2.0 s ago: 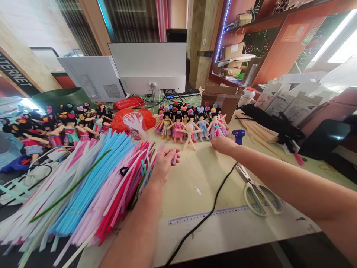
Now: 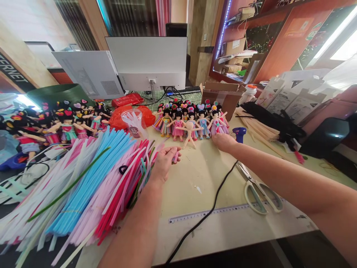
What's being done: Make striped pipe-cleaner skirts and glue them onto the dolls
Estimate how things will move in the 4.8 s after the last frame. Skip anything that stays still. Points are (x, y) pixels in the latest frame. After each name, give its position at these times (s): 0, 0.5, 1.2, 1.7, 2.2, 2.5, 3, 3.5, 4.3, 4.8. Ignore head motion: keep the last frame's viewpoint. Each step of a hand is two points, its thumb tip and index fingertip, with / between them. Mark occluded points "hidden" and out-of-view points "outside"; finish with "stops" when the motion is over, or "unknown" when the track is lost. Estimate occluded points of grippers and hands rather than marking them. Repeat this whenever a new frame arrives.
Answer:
right hand: (212, 147)/(212, 141) (211, 145)/(210, 142) (195, 155)/(195, 151) (211, 158)/(207, 159) (207, 160)/(204, 162) (213, 162)/(208, 163) (214, 160)/(211, 162) (223, 164)/(222, 166) (221, 164)/(222, 164) (207, 176)/(205, 177)

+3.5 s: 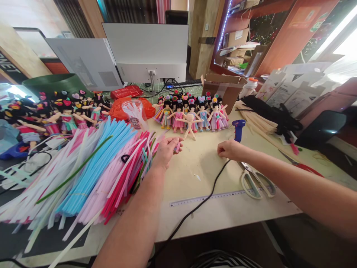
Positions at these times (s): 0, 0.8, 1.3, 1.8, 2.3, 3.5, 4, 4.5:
striped pipe-cleaner skirt piece: (177, 147) (178, 147) (177, 146) (177, 146) (175, 149) (174, 150) (178, 149) (188, 146)
left hand: (182, 137)/(183, 140) (182, 137)/(183, 141) (181, 137)/(182, 140) (180, 138)/(183, 140) (180, 138)/(180, 141) (176, 138)/(177, 146) (181, 142)/(179, 140) (194, 143)/(185, 142)
right hand: (222, 155)/(220, 157) (220, 154)/(220, 154) (206, 166)/(204, 166) (200, 165)/(199, 169) (217, 120)/(226, 123) unknown

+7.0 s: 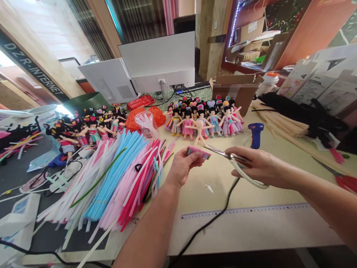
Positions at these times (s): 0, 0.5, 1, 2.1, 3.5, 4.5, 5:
striped pipe-cleaner skirt piece: (199, 153) (201, 154) (201, 155) (201, 155) (206, 158) (211, 161) (189, 151)
white-handled scissors: (228, 156) (225, 161) (224, 162) (224, 161) (230, 163) (241, 166) (262, 168)
left hand: (204, 152)/(199, 153) (207, 154)/(201, 156) (206, 155)/(200, 156) (206, 153)/(200, 156) (214, 158)/(207, 160) (219, 160)/(213, 164) (195, 149)/(187, 151)
right hand: (230, 172)/(223, 157) (226, 177)/(216, 164) (224, 177)/(214, 165) (222, 173)/(214, 167) (223, 173)/(215, 168) (227, 175)/(218, 174) (259, 178)/(251, 172)

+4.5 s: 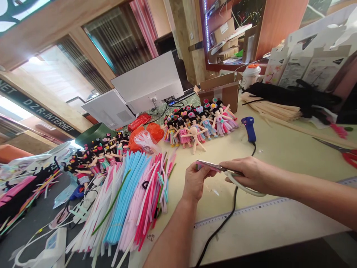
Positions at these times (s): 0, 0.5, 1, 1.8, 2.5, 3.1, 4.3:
striped pipe-cleaner skirt piece: (207, 166) (186, 160) (179, 161) (176, 160) (176, 160) (176, 160) (182, 158)
white-handled scissors: (223, 169) (249, 165) (249, 158) (259, 162) stops
bare beige pipe-cleaner doll: (195, 137) (195, 137) (195, 137) (204, 133) (206, 131) (205, 130) (186, 147)
left hand: (213, 164)/(210, 168) (190, 158)/(185, 160) (181, 157)/(179, 158) (178, 157)/(178, 157) (178, 157)/(178, 158) (178, 157)/(178, 157) (193, 157)/(191, 161)
right hand: (226, 176)/(219, 176) (260, 171)/(253, 166) (236, 153)/(234, 153) (212, 142)/(215, 144) (214, 141)/(217, 142) (211, 141)/(213, 141) (197, 155)/(203, 157)

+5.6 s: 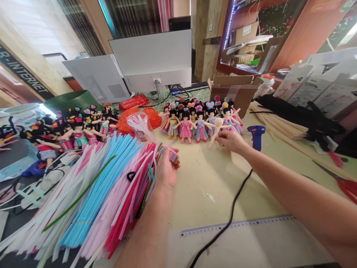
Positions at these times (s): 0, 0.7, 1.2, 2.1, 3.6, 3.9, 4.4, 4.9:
left hand: (169, 142)/(175, 151) (176, 148)/(178, 150) (176, 148)/(179, 150) (178, 149)/(179, 151) (180, 150)/(184, 154) stops
right hand: (216, 139)/(220, 142) (211, 143)/(208, 143) (208, 155)/(203, 153) (227, 105)/(234, 108) (200, 141)/(198, 139) (198, 147)/(192, 143) (197, 149)/(190, 144) (205, 152)/(197, 150)

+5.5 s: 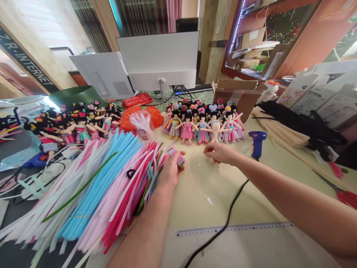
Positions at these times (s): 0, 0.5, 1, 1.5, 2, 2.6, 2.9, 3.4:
striped pipe-cleaner skirt piece: (177, 157) (177, 157) (175, 158) (175, 158) (178, 157) (191, 160) (199, 164) (204, 166)
left hand: (182, 151)/(183, 154) (183, 150)/(183, 153) (181, 151)/(181, 153) (177, 150)/(179, 155) (183, 151)/(183, 154) (200, 160)/(193, 161) (197, 155)/(195, 157) (204, 160)/(199, 163)
right hand: (204, 155)/(206, 155) (205, 158)/(204, 156) (204, 150)/(204, 151) (240, 61)/(242, 58) (263, 110)/(259, 110) (195, 167)/(200, 166) (200, 164)/(202, 166) (205, 166)/(206, 167)

